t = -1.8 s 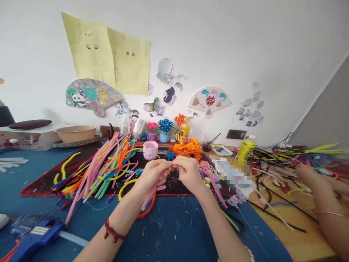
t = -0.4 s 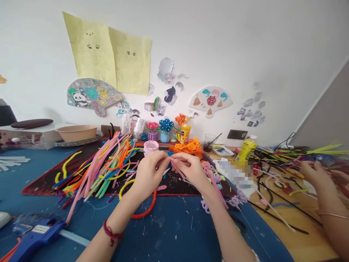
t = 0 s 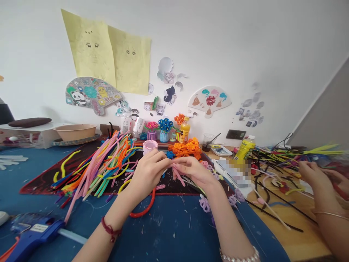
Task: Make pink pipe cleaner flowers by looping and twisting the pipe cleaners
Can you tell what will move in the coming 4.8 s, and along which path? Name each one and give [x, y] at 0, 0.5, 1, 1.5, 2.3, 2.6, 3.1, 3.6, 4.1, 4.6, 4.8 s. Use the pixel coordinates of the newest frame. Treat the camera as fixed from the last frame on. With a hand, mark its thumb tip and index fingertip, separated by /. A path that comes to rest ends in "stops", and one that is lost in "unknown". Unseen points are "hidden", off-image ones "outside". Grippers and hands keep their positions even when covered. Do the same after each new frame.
pink pipe cleaner bundle: [173, 164] [174, 165] [171, 166] [172, 168] [169, 169] [172, 162] [168, 156] [171, 160] [167, 159] [174, 158] [175, 157]
left hand: [171, 164]/[171, 168] [173, 164]/[170, 172] [169, 163]/[168, 171] [169, 168]/[171, 175] [172, 170]/[167, 173] [176, 165]/[173, 168] [171, 158]/[171, 159] [169, 159]/[170, 161] [165, 157]/[165, 158] [175, 170]/[176, 170] [165, 155]/[174, 164]
right hand: [174, 166]/[170, 168] [170, 164]/[176, 169] [174, 161]/[170, 174] [169, 171]/[175, 174] [171, 163]/[171, 171] [179, 160]/[173, 161] [169, 157]/[165, 156] [166, 161]/[165, 163] [165, 161]/[166, 163] [175, 155]/[175, 158] [176, 155]/[175, 159]

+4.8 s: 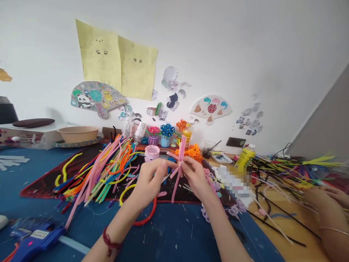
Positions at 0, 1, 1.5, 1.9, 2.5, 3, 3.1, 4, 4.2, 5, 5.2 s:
left hand: [171, 162]/[178, 171] [178, 168]/[176, 169] [178, 167]/[173, 171] [179, 168]/[174, 170] [180, 169]/[176, 172] [176, 165]/[171, 168] [177, 166]/[172, 168] [175, 166]/[171, 173] [173, 163]/[170, 169] [173, 160]/[171, 159] [173, 162]/[172, 162]
right hand: [180, 163]/[179, 166] [179, 174]/[179, 177] [177, 174]/[178, 175] [177, 171]/[181, 175] [181, 167]/[182, 172] [179, 168]/[178, 170] [178, 171]/[175, 172] [177, 168]/[176, 168] [177, 166]/[178, 167] [181, 163]/[186, 167] [180, 166]/[184, 166]

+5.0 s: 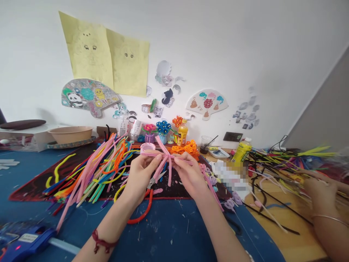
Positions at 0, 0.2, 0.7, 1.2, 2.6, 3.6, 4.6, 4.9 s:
pink pipe cleaner bundle: [168, 156] [168, 160] [171, 164] [170, 163] [169, 164] [172, 166] [168, 168] [169, 163]
left hand: [166, 156]/[164, 156] [166, 158]/[165, 159] [169, 161]/[168, 164] [167, 159]/[167, 162] [171, 162]/[167, 163] [173, 167]/[166, 174] [166, 169]/[162, 173] [167, 161]/[164, 166]
right hand: [175, 160]/[180, 163] [173, 163]/[178, 163] [173, 160]/[174, 167] [174, 161]/[174, 164] [169, 165]/[168, 166] [171, 164]/[170, 166] [168, 169]/[169, 171] [168, 165]/[169, 166]

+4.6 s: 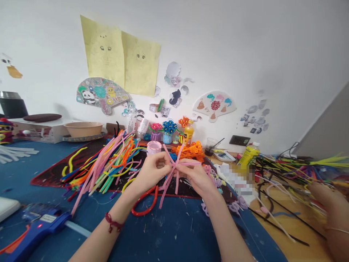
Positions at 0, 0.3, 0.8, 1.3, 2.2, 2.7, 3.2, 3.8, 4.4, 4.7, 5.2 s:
pink pipe cleaner bundle: [175, 165] [176, 161] [175, 160] [175, 161] [178, 159] [176, 160] [174, 162] [180, 163] [176, 159] [175, 162] [176, 163]
left hand: [174, 166]/[170, 169] [175, 158]/[171, 163] [175, 158]/[171, 167] [177, 162]/[174, 166] [174, 157]/[170, 164] [176, 159]/[173, 168] [177, 162]/[175, 165] [177, 170]/[180, 170] [173, 158]/[172, 168] [174, 157]/[172, 167] [178, 165]/[176, 165]
right hand: [176, 165]/[176, 168] [176, 162]/[176, 163] [175, 163]/[175, 162] [176, 161]/[175, 164] [179, 159]/[178, 160] [178, 161]/[176, 162] [176, 162]/[175, 166] [178, 162]/[178, 165] [179, 160]/[176, 161] [178, 163]/[173, 163] [178, 163]/[177, 166]

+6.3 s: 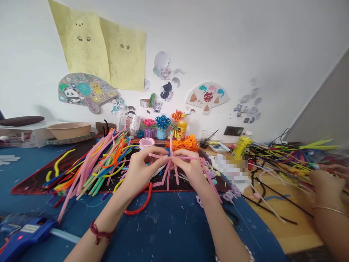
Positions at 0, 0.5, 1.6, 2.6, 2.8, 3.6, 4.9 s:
left hand: [170, 158]/[168, 155] [173, 161]/[172, 157] [172, 167]/[169, 168] [170, 159]/[165, 165] [169, 159]/[164, 165] [169, 162]/[161, 165] [168, 156]/[164, 163]
right hand: [170, 157]/[171, 159] [171, 155]/[171, 152] [169, 160]/[165, 157] [167, 162]/[165, 151] [166, 163]/[165, 150] [167, 162]/[164, 165] [167, 162]/[167, 160]

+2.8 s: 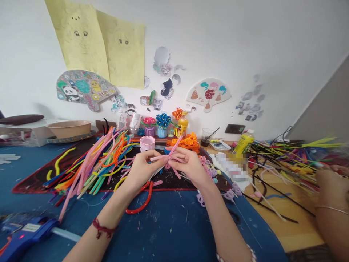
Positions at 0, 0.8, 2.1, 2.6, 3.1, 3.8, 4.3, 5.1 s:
right hand: [167, 163]/[166, 150] [167, 161]/[165, 165] [168, 162]/[167, 159] [170, 161]/[168, 158] [169, 161]/[169, 157] [168, 161]/[166, 150] [168, 164]/[166, 155] [174, 158]/[173, 146]

